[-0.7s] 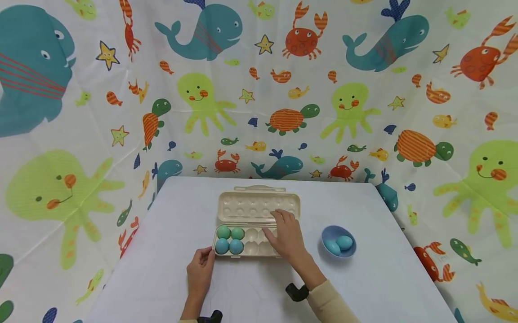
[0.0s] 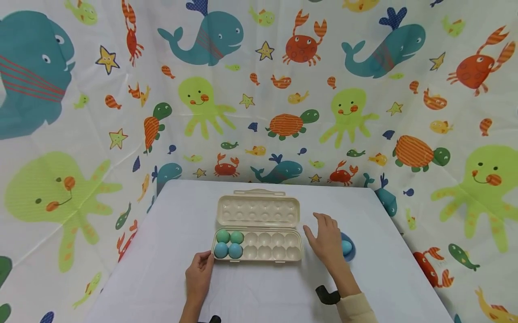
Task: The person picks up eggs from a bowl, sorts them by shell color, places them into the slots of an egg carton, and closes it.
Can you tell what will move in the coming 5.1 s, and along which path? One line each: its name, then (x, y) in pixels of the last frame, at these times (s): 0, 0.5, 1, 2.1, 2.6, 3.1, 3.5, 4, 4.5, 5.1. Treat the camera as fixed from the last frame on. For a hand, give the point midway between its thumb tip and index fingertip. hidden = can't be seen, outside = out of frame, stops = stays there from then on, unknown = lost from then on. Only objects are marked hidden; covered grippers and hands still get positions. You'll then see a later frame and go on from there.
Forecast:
blue egg: hidden hidden hidden (326, 246) (328, 245) (329, 242) (329, 241) (328, 233) (304, 222) (268, 236)
right hand: (306, 222) (324, 231) (327, 242) (323, 249) (322, 247) (323, 244) (324, 243) (323, 232) (296, 223) (261, 236)

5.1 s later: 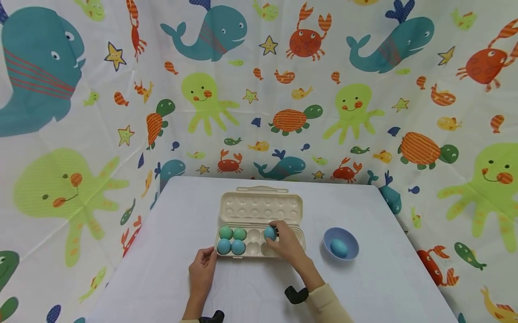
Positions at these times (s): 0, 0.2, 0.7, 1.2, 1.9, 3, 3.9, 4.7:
blue egg: (270, 233) (262, 238) (254, 245) stops
right hand: (264, 233) (255, 238) (246, 245) (245, 247) (245, 247) (280, 223) (317, 222) (330, 239)

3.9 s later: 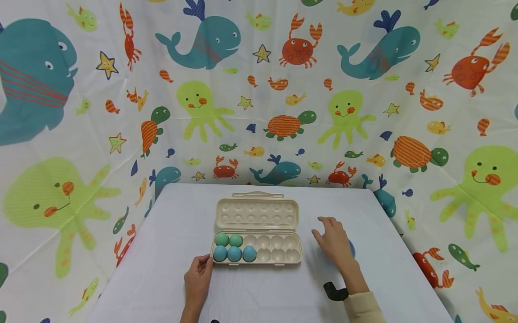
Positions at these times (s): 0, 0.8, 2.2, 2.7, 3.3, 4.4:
blue egg: hidden hidden (332, 244) (319, 230) (277, 239) (263, 253)
right hand: (313, 226) (326, 243) (327, 245) (312, 228) (269, 239) (255, 253)

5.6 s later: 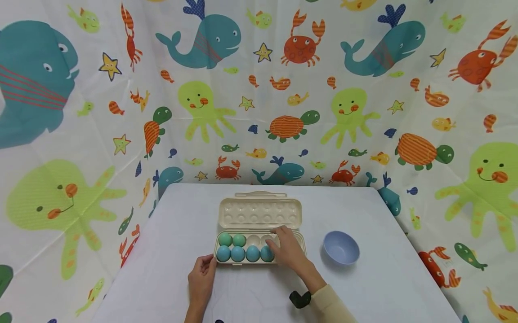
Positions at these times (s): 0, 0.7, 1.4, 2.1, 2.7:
left hand: (209, 258) (208, 259) (202, 250) (219, 198) (219, 204)
right hand: (264, 237) (292, 196) (291, 200) (290, 201) (295, 206)

